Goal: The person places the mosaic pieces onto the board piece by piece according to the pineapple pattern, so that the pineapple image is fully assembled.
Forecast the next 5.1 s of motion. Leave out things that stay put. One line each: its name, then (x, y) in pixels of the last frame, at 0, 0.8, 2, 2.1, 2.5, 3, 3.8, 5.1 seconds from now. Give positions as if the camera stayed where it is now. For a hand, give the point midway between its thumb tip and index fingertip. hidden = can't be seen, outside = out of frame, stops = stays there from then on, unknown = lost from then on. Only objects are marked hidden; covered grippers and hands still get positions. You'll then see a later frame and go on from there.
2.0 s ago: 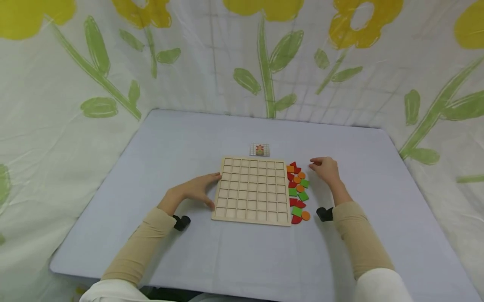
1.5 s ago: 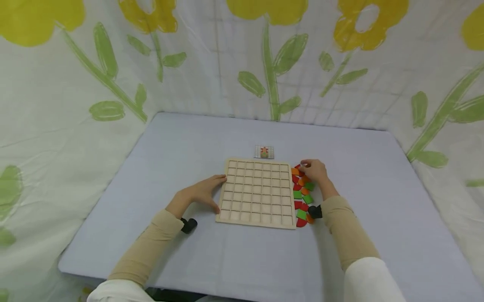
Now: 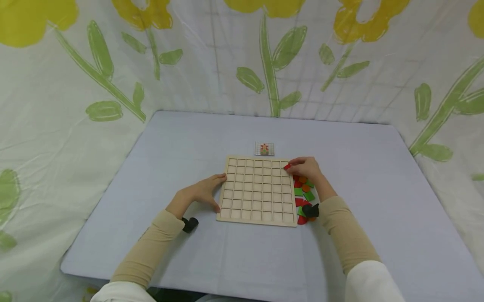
red triangle piece: (287, 167) (268, 169) (260, 171) stops
right hand: (285, 166) (265, 168) (256, 171) (256, 171) (256, 169) (258, 167) (302, 164) (306, 166)

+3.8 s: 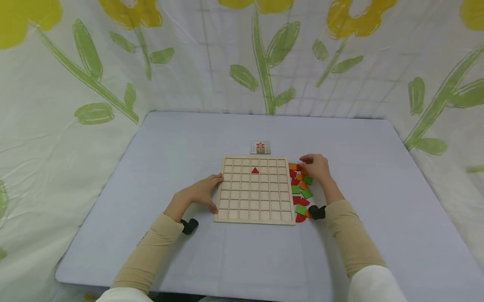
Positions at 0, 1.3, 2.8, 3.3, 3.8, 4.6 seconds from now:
red quarter-circle piece: (299, 167) (304, 165) (256, 174) (248, 176) stops
right hand: (298, 162) (302, 163) (254, 174) (246, 175) stops

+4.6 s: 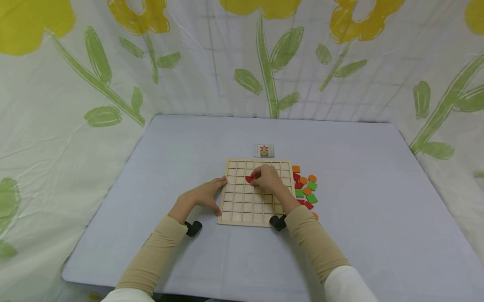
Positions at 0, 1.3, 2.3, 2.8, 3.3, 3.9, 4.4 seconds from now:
orange square piece: (296, 169) (296, 169) (298, 167) (294, 166) (289, 169) (280, 172) (270, 175)
right hand: (247, 180) (296, 169) (298, 168) (293, 167) (287, 170) (278, 173) (268, 177)

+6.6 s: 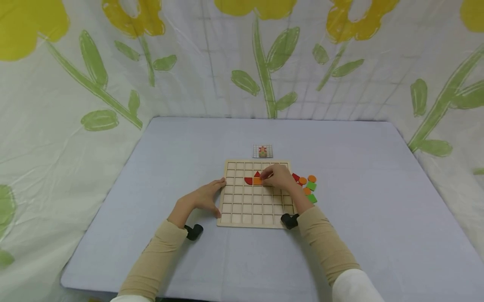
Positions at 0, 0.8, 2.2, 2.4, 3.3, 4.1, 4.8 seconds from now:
red quarter-circle piece: (297, 186) (297, 186) (297, 181) (297, 182) (287, 177) (268, 180) (266, 181)
right hand: (259, 181) (297, 184) (294, 183) (294, 183) (282, 178) (265, 182) (266, 181)

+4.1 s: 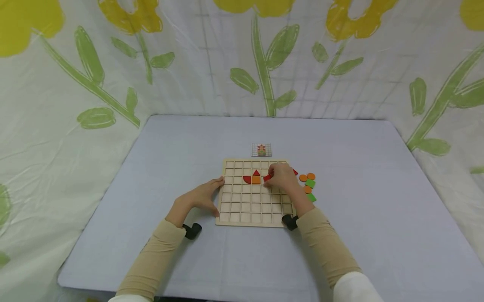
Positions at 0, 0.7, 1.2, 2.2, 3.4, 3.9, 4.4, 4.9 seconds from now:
red quarter-circle piece: (295, 172) (295, 172) (295, 172) (294, 173) (296, 176) (299, 178) (271, 181) (248, 187)
right hand: (264, 181) (265, 180) (264, 180) (291, 173) (295, 174) (297, 178) (270, 182) (248, 189)

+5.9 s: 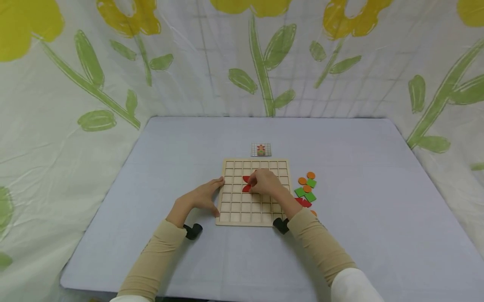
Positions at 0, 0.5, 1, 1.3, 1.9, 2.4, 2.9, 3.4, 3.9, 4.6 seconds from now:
orange circle piece: (311, 175) (311, 175) (311, 175) (312, 176) (316, 172) (307, 172) (292, 176) (281, 178) (265, 182) (255, 188)
right hand: (246, 188) (264, 178) (307, 172) (310, 176) (312, 174) (302, 172) (288, 176) (275, 178) (259, 184) (250, 189)

